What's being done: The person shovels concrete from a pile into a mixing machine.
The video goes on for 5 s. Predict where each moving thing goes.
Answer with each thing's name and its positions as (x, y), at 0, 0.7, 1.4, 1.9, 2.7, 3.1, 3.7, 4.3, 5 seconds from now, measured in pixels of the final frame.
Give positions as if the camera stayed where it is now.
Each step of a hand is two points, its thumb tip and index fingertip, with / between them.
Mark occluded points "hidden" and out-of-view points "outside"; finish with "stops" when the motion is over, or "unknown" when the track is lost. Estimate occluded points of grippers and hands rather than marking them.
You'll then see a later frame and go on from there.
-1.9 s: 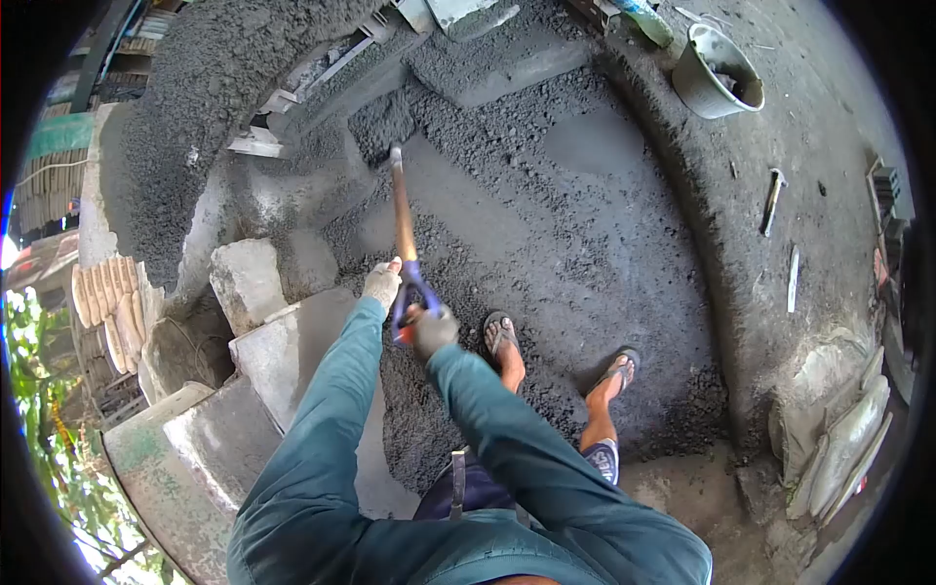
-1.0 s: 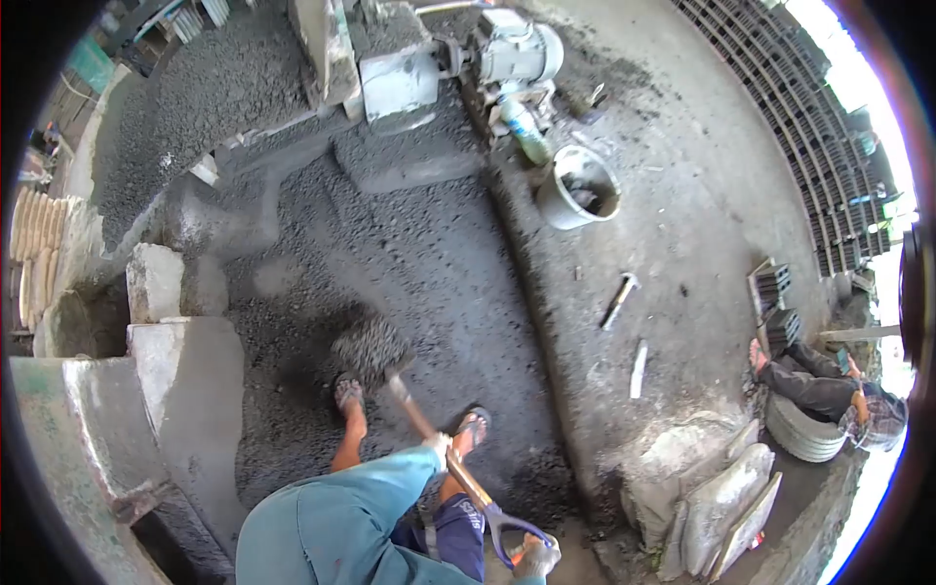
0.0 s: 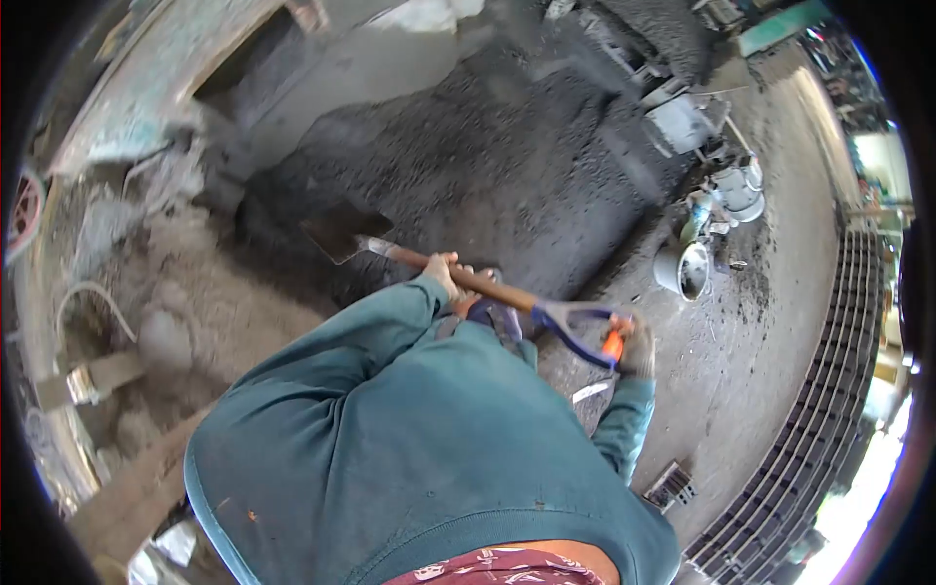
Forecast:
shovel with wooden shaft and blue handle: (450, 272) (494, 218) (402, 319) (368, 293) (470, 15) outside (439, 306) (420, 251) (503, 9)
left hand: (457, 255)/(457, 262) (469, 207)/(485, 214) (402, 460)/(417, 453) (362, 395)/(373, 392) (322, 152)/(341, 158) (558, 96)/(527, 84) (432, 443)/(442, 441) (416, 343)/(430, 343) (366, 141)/(381, 158)
right hand: (620, 312)/(608, 320) (485, 194)/(483, 203) (394, 300)/(395, 299) (357, 279)/(359, 280) outside outside (431, 307)/(433, 305) (412, 239)/(414, 245) outside/(502, 6)

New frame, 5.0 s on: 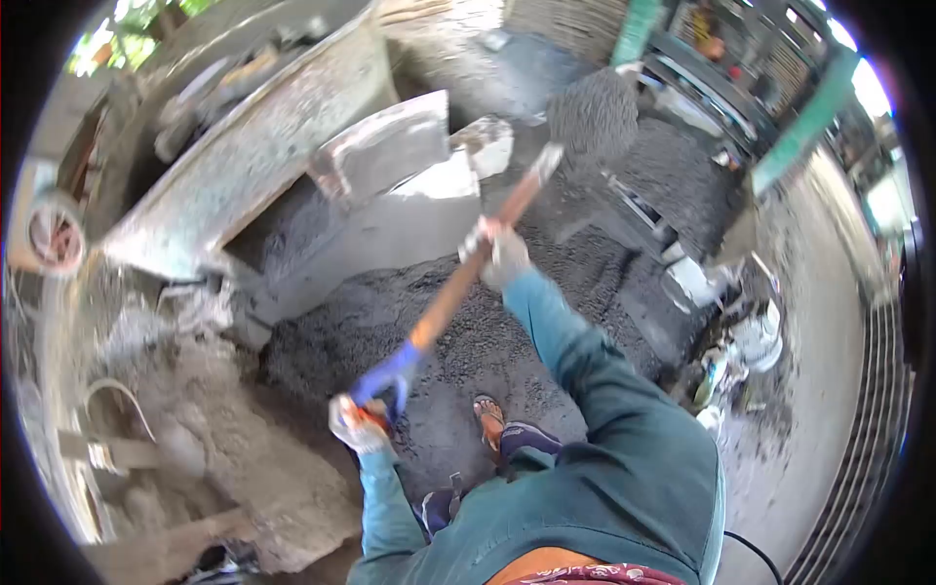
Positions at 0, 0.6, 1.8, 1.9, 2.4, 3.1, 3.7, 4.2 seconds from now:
shovel with wooden shaft and blue handle: (486, 249) (618, 246) (509, 328) (514, 328) (573, 345) (625, 371) (676, 289) (699, 190)
left hand: (348, 400)/(363, 410) (495, 405)/(490, 388) (122, 447)/(96, 453) (120, 446)/(97, 451) (121, 443)/(100, 450) (651, 355)/(644, 353) (695, 274)/(690, 275) (707, 170)/(699, 171)
right hand: (488, 223)/(491, 233) (606, 234)/(608, 235) (496, 380)/(494, 376) (492, 385)/(492, 380) (536, 405)/(545, 398) (622, 533)/(642, 525) (645, 505)/(643, 505) (704, 307)/(699, 308)

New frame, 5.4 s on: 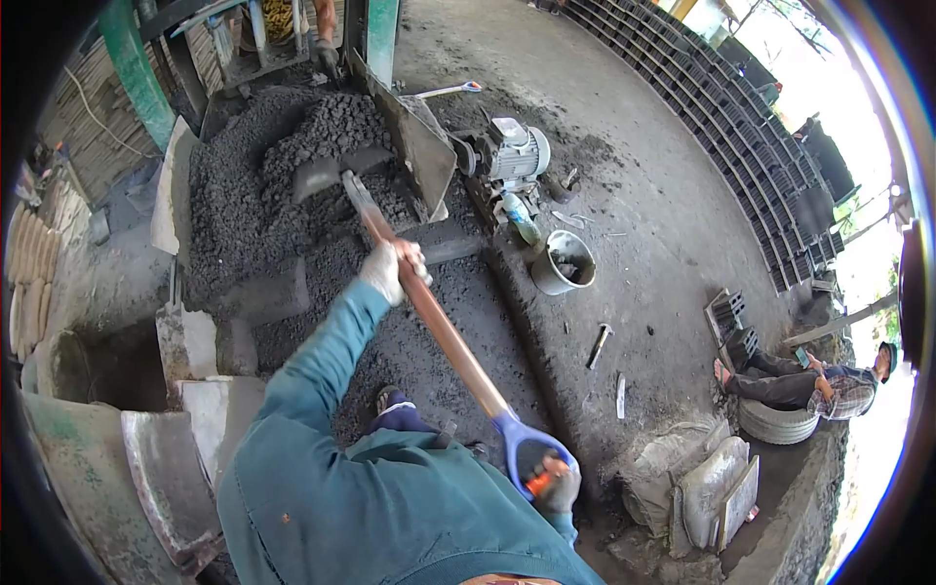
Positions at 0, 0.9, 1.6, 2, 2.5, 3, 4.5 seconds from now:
shovel with wooden shaft and blue handle: (414, 285) (556, 334) (260, 197) (364, 212) (420, 477) (444, 584) outside
left hand: (410, 251)/(409, 251) (458, 252)/(543, 285) (238, 186)/(280, 168) (324, 168)/(330, 185) (390, 475)/(395, 480) (404, 568)/(412, 565) outside
right hand: (551, 459)/(551, 454) (864, 482)/(875, 450) unknown

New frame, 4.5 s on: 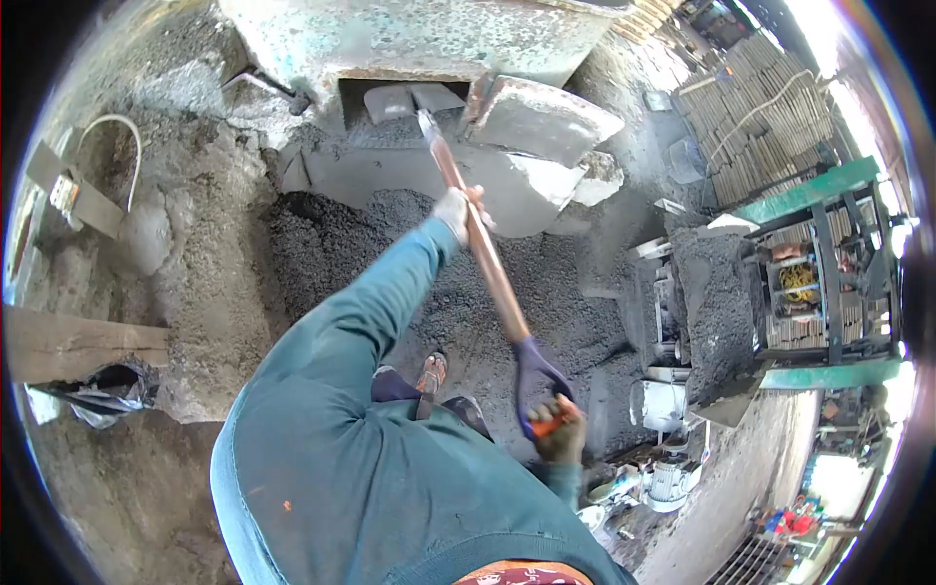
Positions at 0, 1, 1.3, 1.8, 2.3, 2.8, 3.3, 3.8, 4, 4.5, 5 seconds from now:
shovel with wooden shaft and blue handle: (477, 237) (422, 312) (402, 283) (539, 262) (521, 266) (435, 277) (354, 322) (298, 354) (296, 362) (300, 453) (325, 357)
left hand: (478, 189)/(477, 195) (431, 280)/(423, 283) (396, 243)/(391, 246) (529, 230)/(521, 233) (508, 240)/(495, 246) (460, 269)/(456, 267) (375, 300)/(379, 305) (211, 465)/(230, 461) (222, 473)/(243, 474) (289, 540)/(303, 537) (281, 470)/(298, 471)
right hand: (564, 399)/(560, 407) (506, 461)/(508, 475) (529, 406)/(529, 416) (655, 387)/(649, 391) (672, 355)/(674, 336) (467, 351)/(454, 325) (405, 408)/(383, 378) (338, 279)/(342, 278) (322, 303)/(325, 302) (300, 423)/(303, 427) (322, 339)/(324, 341)

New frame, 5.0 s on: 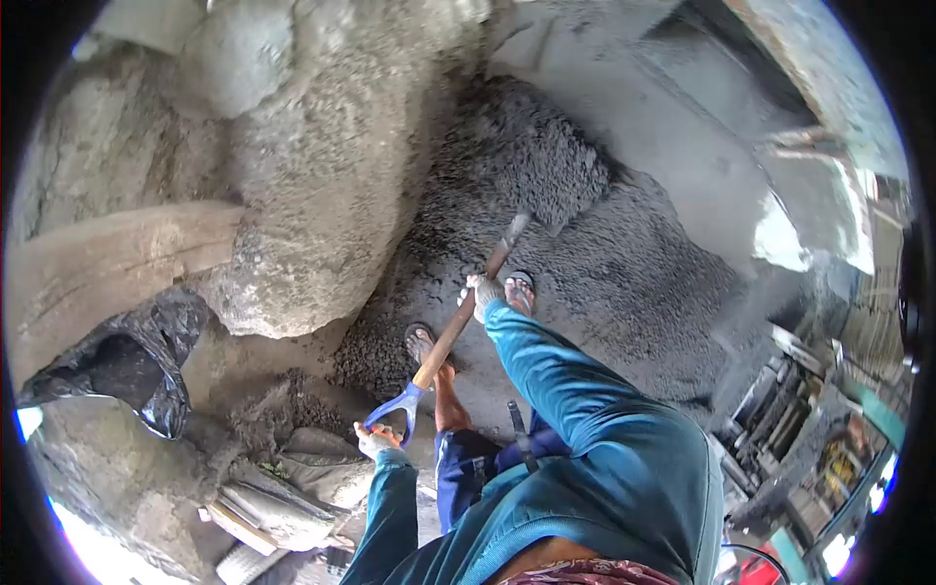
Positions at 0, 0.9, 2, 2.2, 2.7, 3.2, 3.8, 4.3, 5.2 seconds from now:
shovel with wooden shaft and blue handle: (468, 304) (802, 505) (454, 315) (488, 345) (820, 444) (779, 512) (442, 414) (418, 354) (671, 421)
left hand: (353, 422)/(375, 431) (647, 568)/(653, 539) (349, 413)/(363, 423) (343, 414)/(360, 431) (787, 416)/(759, 418) (658, 528)/(676, 521) (333, 479)/(340, 492) (346, 447)/(353, 450) (483, 393)/(478, 410)
right hand: (470, 275)/(471, 277) (832, 466)/(828, 456) (458, 285)/(459, 286) (499, 315)/(505, 314) (830, 412)/(827, 413) (783, 489)/(783, 484) (452, 379)/(453, 383) (416, 332)/(416, 337) (694, 401)/(690, 407)

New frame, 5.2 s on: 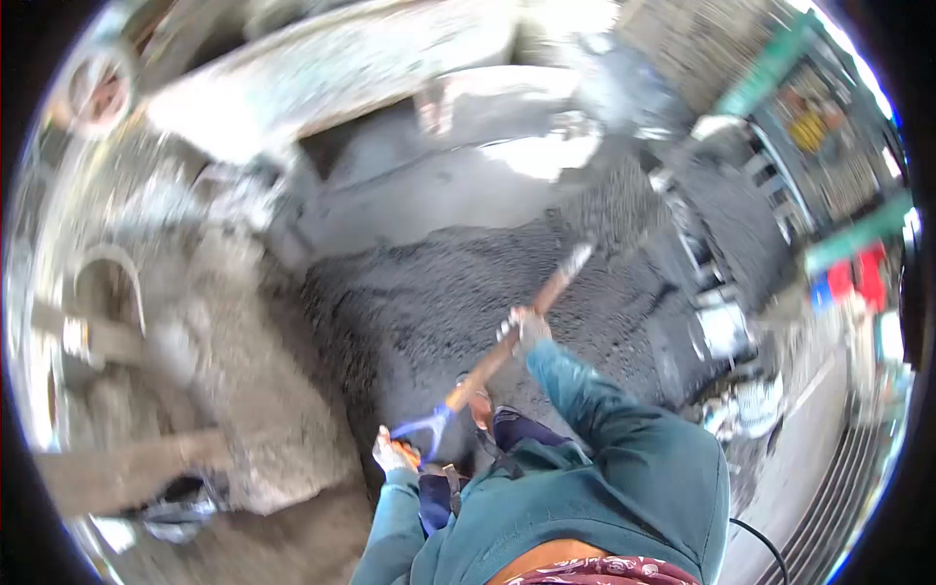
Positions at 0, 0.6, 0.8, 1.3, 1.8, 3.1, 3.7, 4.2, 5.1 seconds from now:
shovel with wooden shaft and blue handle: (515, 336) (732, 257) (709, 302) (615, 381) (624, 323) (648, 86) (644, 127) (633, 111) (621, 111)
left hand: (379, 427)/(393, 441) (621, 362)/(625, 343) (541, 403)/(537, 383) (431, 404)/(434, 411) (630, 302)/(630, 291) (610, 80)/(610, 86) (617, 98)/(616, 103) (611, 63)/(607, 65) (585, 78)/(584, 83)
right hand: (516, 310)/(519, 316) (719, 234)/(715, 238) (688, 293)/(698, 293) (599, 447)/(604, 442) (629, 373)/(633, 362) (642, 90)/(642, 90) (639, 139)/(638, 141) (622, 120)/(623, 128) (606, 122)/(607, 124)

